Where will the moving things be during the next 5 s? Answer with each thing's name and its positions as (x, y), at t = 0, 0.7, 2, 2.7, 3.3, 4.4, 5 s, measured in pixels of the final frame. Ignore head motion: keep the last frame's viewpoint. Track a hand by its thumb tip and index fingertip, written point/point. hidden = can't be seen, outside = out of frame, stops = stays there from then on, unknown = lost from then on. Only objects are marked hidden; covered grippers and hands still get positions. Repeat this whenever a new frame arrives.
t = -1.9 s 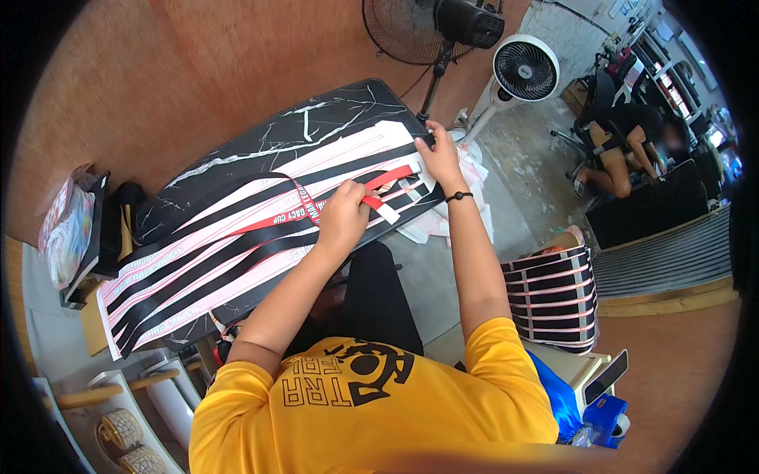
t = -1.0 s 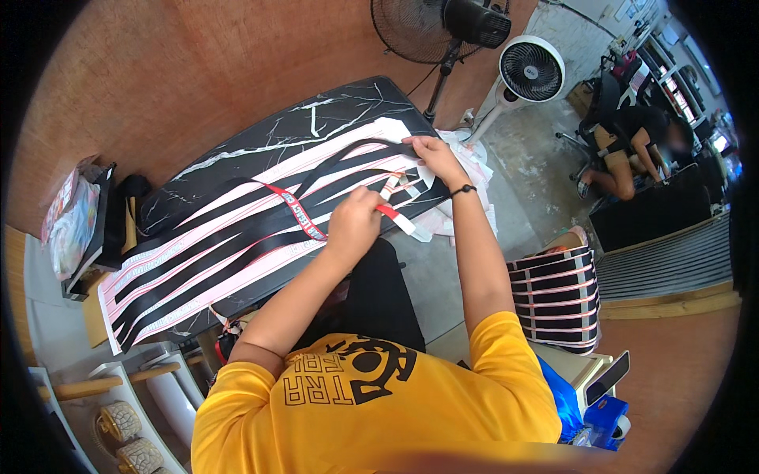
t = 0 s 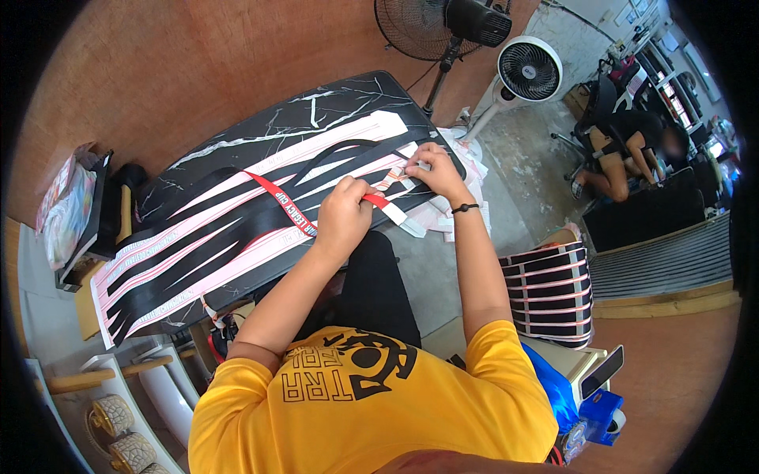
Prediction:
bunch of black and red lanyards: (266, 216) (263, 218) (250, 218) (214, 243) stops
strip of red-stained tape: (391, 177) (397, 198) (382, 259) (395, 233) hidden (237, 310) (247, 233)
left hand: (369, 199)/(371, 193) (373, 227)/(377, 223) (222, 217)/(216, 176) (384, 236)/(390, 218) (290, 320)/(305, 227) (139, 233)/(187, 152) (248, 256)/(239, 232)
right hand: (408, 168)/(410, 161) (413, 188)/(422, 187) (396, 229)/(395, 227) (409, 229)/(414, 212) (306, 252)/(300, 226) (265, 319)/(229, 321) (249, 225)/(260, 208)

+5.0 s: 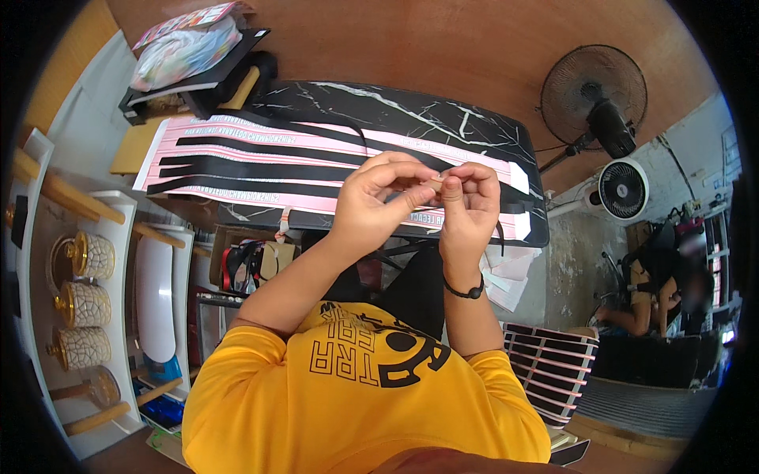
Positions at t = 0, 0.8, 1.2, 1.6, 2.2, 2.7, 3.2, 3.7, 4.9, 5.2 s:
bunch of black and red lanyards: (320, 169) (320, 169) (320, 169) (320, 169) (320, 169) (320, 169) (346, 181) (385, 122) hidden outside
left hand: (429, 198)/(433, 175) (179, 373)/(175, 373) (248, 433)/(252, 441) (251, 436)/(255, 444) (216, 402)/(211, 408) (352, 211)/(346, 186) (358, 203)/(339, 171) (367, 128)/(388, 84) (647, 345)/(662, 348) (517, 470)/(541, 463)
right hand: (446, 176)/(457, 170) (454, 176)/(448, 172) (468, 166)/(462, 162) (461, 172)/(456, 170) (452, 172)/(450, 163) (378, 129)/(392, 135) (372, 207)/(372, 185) (416, 131)/(406, 123) unknown

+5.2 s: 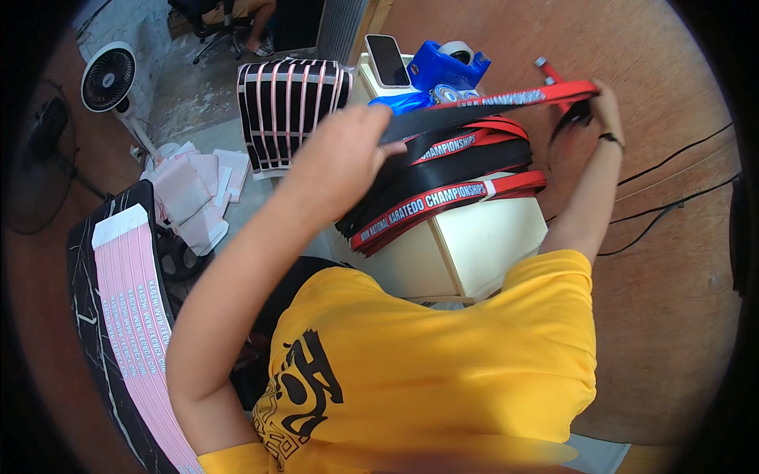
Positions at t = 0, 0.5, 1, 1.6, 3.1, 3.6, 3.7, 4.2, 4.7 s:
bunch of black and red lanyards: (463, 113) (447, 146) (376, 143) stops
pink and white printed transfer paper: (140, 350) (140, 350) (140, 350) (155, 411) (119, 340) (130, 347) (130, 349) (99, 329) (109, 277)
left hand: (396, 150)/(384, 116) (387, 194)/(390, 159) (328, 279)/(324, 250) outside/(276, 461) (163, 280)/(138, 270) (205, 444)/(171, 432) (201, 441)/(174, 429) (115, 370)/(99, 354) (120, 262)/(99, 259)
right hand: (585, 93)/(578, 88) (531, 167)/(525, 158) (534, 80)/(527, 61) (206, 351)/(165, 356) (211, 360)/(194, 364) (183, 316)/(180, 322) (187, 328)/(170, 325) (186, 346)/(175, 329) (154, 278)/(171, 268)

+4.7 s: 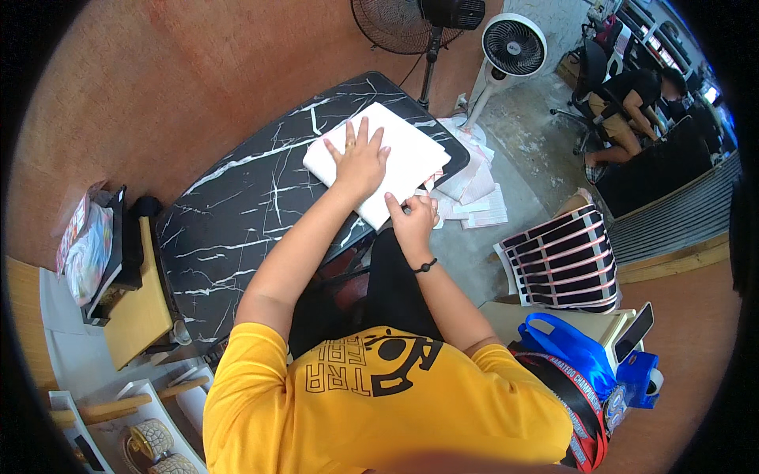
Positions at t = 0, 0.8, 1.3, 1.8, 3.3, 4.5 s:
pink and white printed transfer paper: (379, 164) (374, 169) (383, 172) (449, 197) (459, 198) (459, 198)
paper sheet with taped black lanyards: (562, 261) (562, 261) (562, 261) (562, 261) (577, 258) (402, 169)
left hand: (385, 153)/(377, 126) (382, 170)/(368, 149) (383, 207)/(366, 171) (381, 207)/(364, 170) (372, 201)/(360, 171) (247, 165)/(252, 160)
right hand: (387, 198)/(400, 212) (369, 131)/(380, 111) (406, 137)/(424, 132) (482, 226)/(487, 217) (515, 253)/(519, 252) (547, 112)/(550, 125)

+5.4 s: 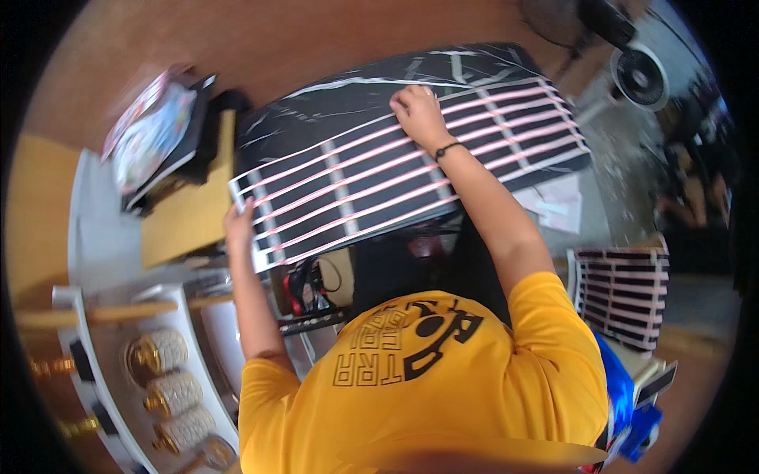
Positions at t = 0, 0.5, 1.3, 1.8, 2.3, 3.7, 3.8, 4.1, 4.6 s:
paper sheet with taped black lanyards: (403, 168) (382, 170) (375, 174) stops
strip of red-stained tape: (266, 216) (259, 226) (259, 226) (259, 226) (259, 226) (259, 226) (259, 226) (260, 226) (262, 233)
left hand: (250, 199)/(252, 202) (258, 201)/(261, 199) (268, 176)/(263, 175) (266, 179)/(263, 179) (251, 152)/(249, 150) (277, 194)/(268, 193) (278, 194)/(271, 195) (278, 195)/(274, 196) (283, 206)/(279, 206)
right hand: (393, 105)/(394, 102) (270, 183)/(267, 172) (270, 185)/(277, 178) (271, 183)/(275, 180) (270, 179)/(273, 178) (281, 181)/(276, 175) (282, 181)/(278, 175) (282, 177)/(280, 174) (280, 167)/(280, 161)

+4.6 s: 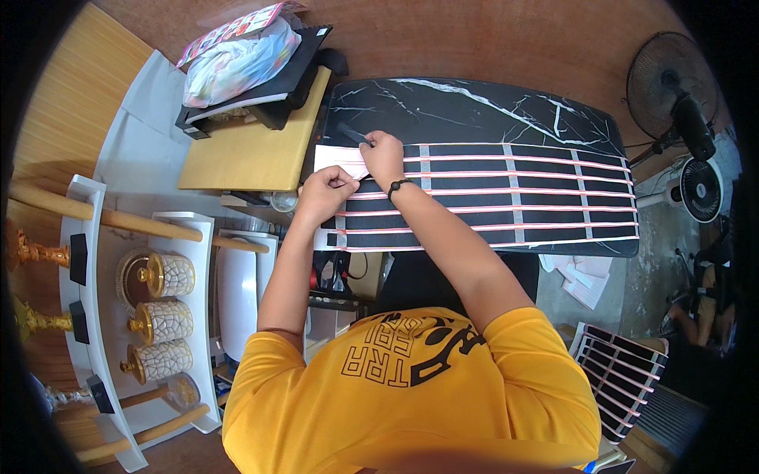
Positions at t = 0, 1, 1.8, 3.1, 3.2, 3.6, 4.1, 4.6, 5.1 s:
strip of red-stained tape: (342, 207) (336, 201) (331, 204) (331, 225) (337, 237) (318, 224) (337, 201) (335, 213) (317, 239)
left hand: (353, 184)/(348, 182) (334, 204)/(332, 201) (309, 224)/(304, 219) (310, 258)/(305, 259) (305, 264)/(299, 268) (278, 248)/(276, 247) (271, 266)/(259, 242) (322, 221)/(318, 222) (312, 296)/(297, 256)
right hand: (363, 145)/(364, 139) (360, 162)/(364, 163) (359, 169)/(361, 168) (359, 196)/(361, 191) (360, 195)/(362, 189) (356, 212)/(359, 209) (358, 212)/(359, 207) stops

